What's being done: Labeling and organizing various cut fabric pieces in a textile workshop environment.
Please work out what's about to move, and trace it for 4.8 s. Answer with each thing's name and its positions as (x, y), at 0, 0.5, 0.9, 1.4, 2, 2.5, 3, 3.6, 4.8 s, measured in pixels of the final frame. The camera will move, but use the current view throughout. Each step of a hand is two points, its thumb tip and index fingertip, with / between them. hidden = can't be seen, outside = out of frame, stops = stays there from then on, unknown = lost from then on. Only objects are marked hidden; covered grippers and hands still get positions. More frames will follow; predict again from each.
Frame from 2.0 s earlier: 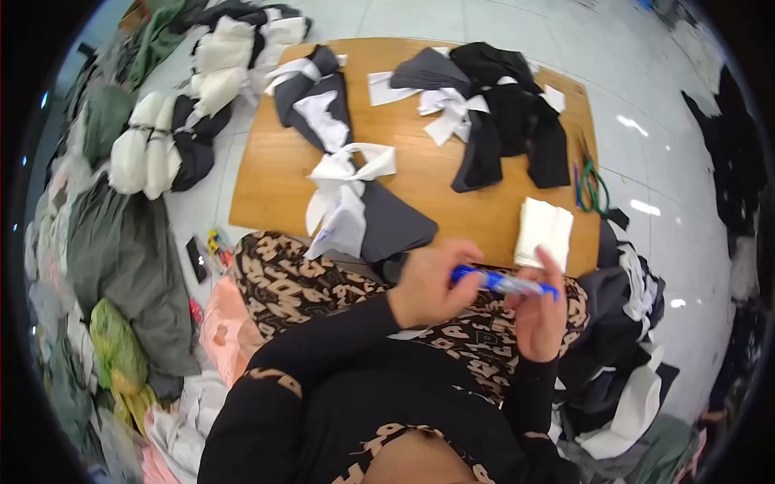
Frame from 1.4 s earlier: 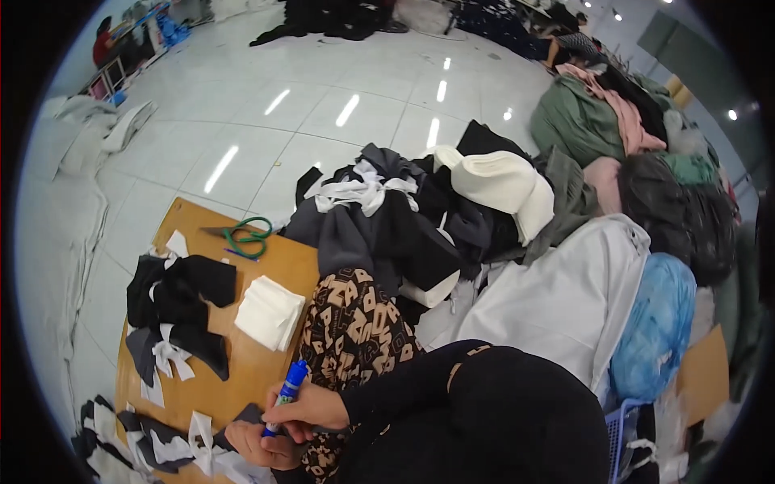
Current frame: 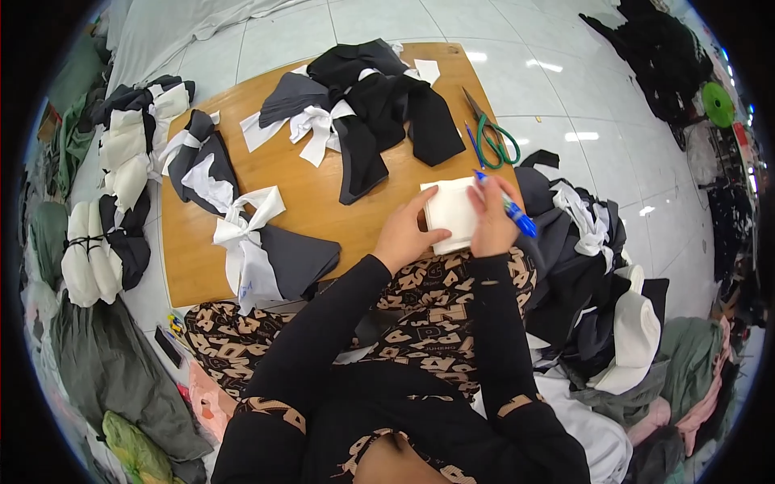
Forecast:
blue marker: (509, 207) (480, 207) (476, 205) (479, 207) (490, 202) (492, 201) (531, 209) (506, 202) (505, 233)
right hand: (493, 182)/(495, 179) (453, 188)/(462, 200) (446, 194)/(455, 201) (452, 195)/(460, 202) (460, 191)/(470, 199) (462, 186)/(475, 198) (500, 190)/(513, 183) (479, 189)/(486, 201) (471, 217)/(479, 221)

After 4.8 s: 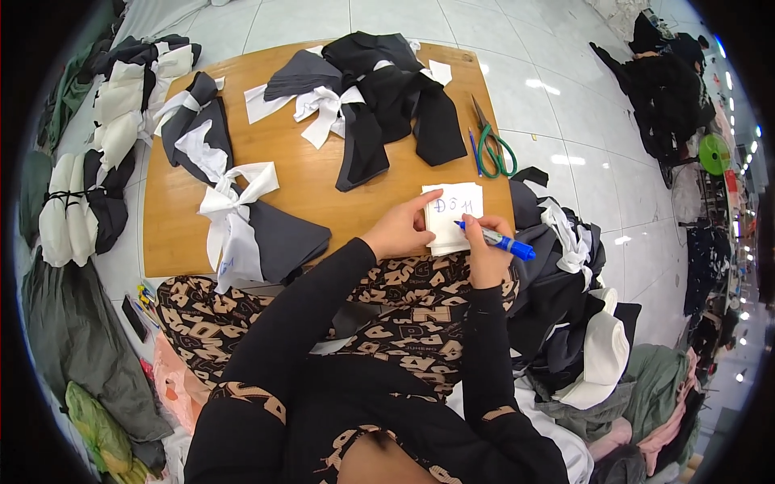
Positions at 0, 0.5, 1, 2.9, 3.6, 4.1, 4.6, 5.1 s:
blue marker: (499, 240) (484, 242) (488, 237) (395, 197) (402, 205) stops
stack of grey fabric pieces: (286, 240) (286, 240) (286, 240) (270, 241) (246, 230) (262, 214) (241, 201) (233, 203)
long white fabric tie strip: (232, 194) (232, 194) (232, 194) (226, 195) (234, 195) (174, 216) (224, 221) (230, 215)
crumpled white pattern piece: (237, 254) (237, 254) (237, 254) (242, 264) (178, 229) (134, 201) (132, 219) (180, 219)
left hand: (429, 239)/(441, 193) (430, 237)/(439, 190) (428, 236)/(437, 191) (244, 222)/(230, 202) (227, 204)/(226, 208) (107, 187)/(114, 190) (106, 229)/(116, 228) (223, 207)/(219, 205)
right hand: (466, 219)/(473, 225) (451, 225)/(458, 229) (463, 216)/(469, 224) (373, 196)/(392, 184) (239, 221)/(236, 189) (243, 226)/(231, 197) (239, 233)/(241, 206) (248, 189)/(244, 187)

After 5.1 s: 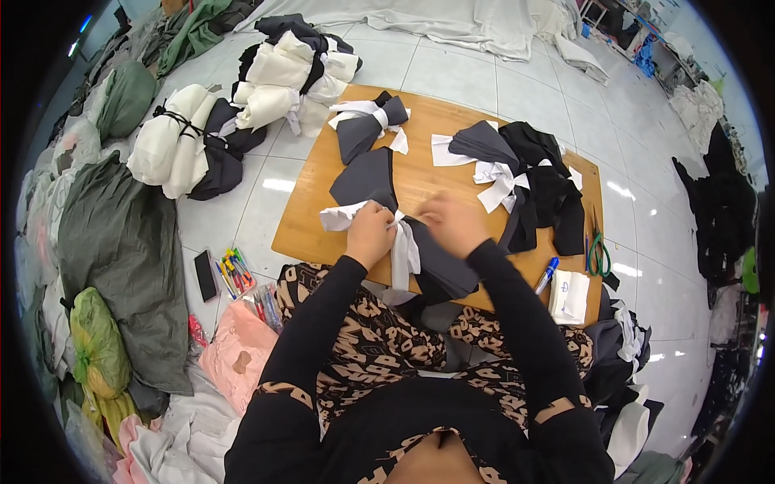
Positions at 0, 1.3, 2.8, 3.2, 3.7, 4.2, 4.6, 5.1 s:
stack of grey fabric pieces: (406, 227) (398, 231) (447, 231) stops
long white fabric tie strip: (402, 237) (390, 230) (378, 206) (311, 250) stops
crumpled white pattern piece: (340, 217) (364, 216) stops
left hand: (394, 227)/(389, 223) (383, 231)/(381, 225) (300, 238)/(298, 221) (361, 284)/(359, 274) (487, 327)/(493, 314) (543, 339)/(559, 314) (420, 253)/(406, 241) (450, 279)/(440, 257)
right hand: (434, 224)/(428, 220) (415, 215)/(411, 200) (478, 195)/(478, 189) (602, 238)/(606, 234) (558, 289)/(574, 285) (587, 263)/(589, 261) (580, 238)/(589, 238) (578, 231)/(580, 236)

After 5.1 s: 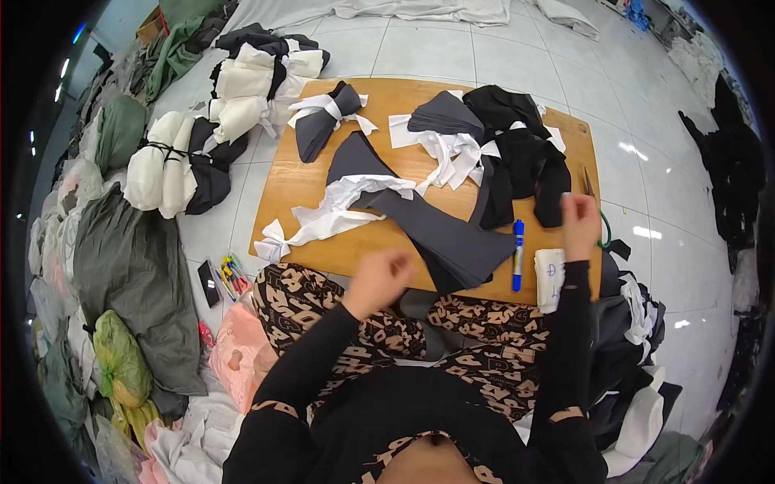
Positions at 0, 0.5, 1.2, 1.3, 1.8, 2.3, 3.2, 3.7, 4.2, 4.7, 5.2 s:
stack of grey fabric pieces: (418, 220) (398, 220) (398, 236) (403, 231) (403, 232) (401, 230) (402, 232) (402, 235) (402, 229) (406, 227) (410, 226)
small white tailor's chalk: (566, 196) (416, 216) (407, 240) (387, 241) hidden hidden hidden (386, 260) (415, 239) (408, 236) (416, 227)
left hand: (411, 266)/(401, 243) (386, 220)/(382, 191) (385, 245)/(386, 238) (385, 246)/(389, 238) (380, 249)/(392, 237) (385, 251)/(396, 236) (385, 251)/(395, 237) (385, 251)/(395, 236) (390, 240)/(394, 232) (397, 230)/(398, 220) (397, 227)/(397, 214)
right hand: (559, 197)/(563, 203) (421, 220)/(422, 211) (414, 244)/(417, 241) (402, 245)/(405, 245) (395, 257)/(398, 257) (400, 243)/(404, 246) (397, 252)/(400, 254) (402, 262)/(406, 261) (428, 241)/(429, 240) (419, 237)/(421, 236) (398, 243)/(403, 243)

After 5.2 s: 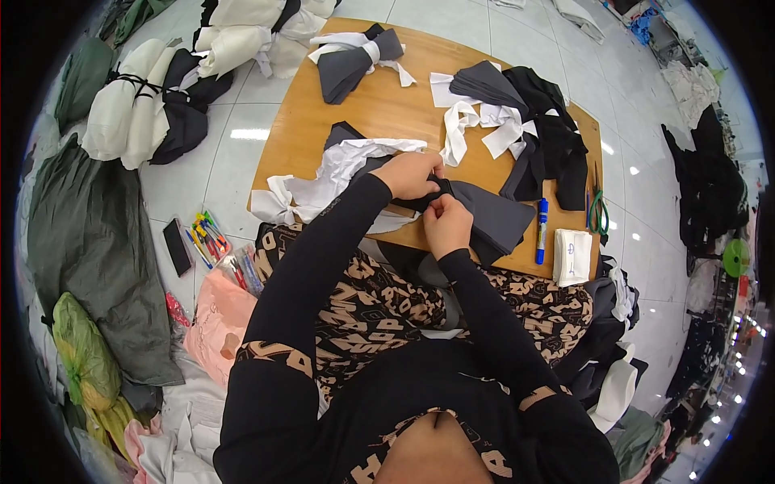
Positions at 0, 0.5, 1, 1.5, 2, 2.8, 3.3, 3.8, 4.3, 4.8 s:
stack of grey fabric pieces: (448, 190) (444, 191) (440, 193) (419, 194) (456, 177) (327, 112) (319, 96) (439, 206) (540, 244) (540, 244)
stack of black fabric pieces: (418, 204) (418, 204) (418, 204) (418, 204) (476, 225) (439, 198) (506, 18) (690, 118) (551, 190) (438, 210)
small white tailor's chalk: (470, 193) (478, 184) (485, 176) (503, 171) stops
left hand: (434, 189)/(434, 175) (433, 192)/(434, 178) (430, 194)/(432, 181) (467, 211)/(478, 197) (451, 162)/(457, 157) (291, 88)/(316, 77) (297, 89)/(317, 77) (469, 277)/(486, 229) (412, 137)/(484, 121) (375, 144)/(381, 139)
right hand: (432, 206)/(436, 206) (428, 217)/(431, 217) (484, 182)/(487, 186) (524, 203)/(526, 201) (504, 244)/(516, 234) (497, 228)/(506, 219) (582, 16)/(570, 11) (726, 128)/(712, 110) (646, 222)/(637, 192) (512, 249)/(513, 240)

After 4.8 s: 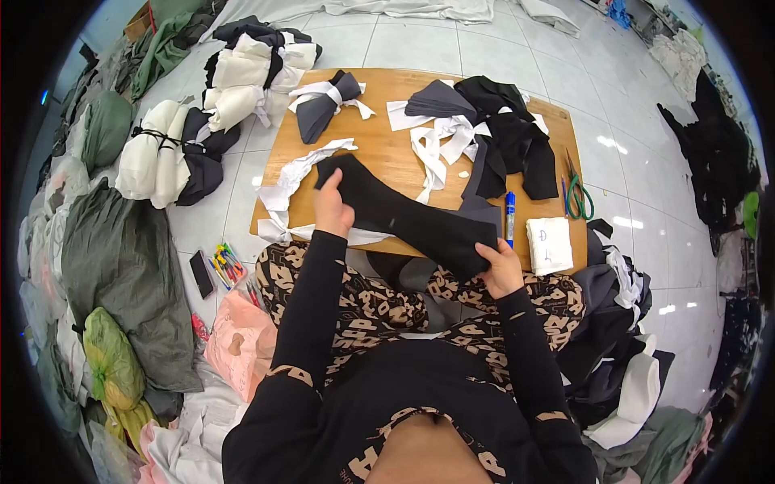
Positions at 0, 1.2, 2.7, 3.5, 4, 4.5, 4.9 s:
stack of black fabric pieces: (406, 219) (386, 226) (376, 214) stops
long white fabric tie strip: (297, 234) (297, 234) (456, 140) (460, 137) (330, 224) stops
green-handled scissors: (576, 191) (576, 191) (593, 196) (469, 190) (578, 186) stops
short white fabric strip: hidden hidden hidden hidden (458, 134) (482, 254) (502, 286)
left hand: (340, 169)/(347, 165) (370, 183)/(367, 167) (484, 61)/(490, 46) (524, 49)/(530, 39) (468, 108)/(474, 104) (471, 257)/(471, 249) (482, 301)/(480, 286)
right hand: (478, 244)/(480, 237) (400, 241)/(399, 226) (590, 207)/(588, 208) (462, 228)/(488, 198) (571, 197)/(582, 200) (497, 250)/(463, 243) (502, 280)/(489, 281)

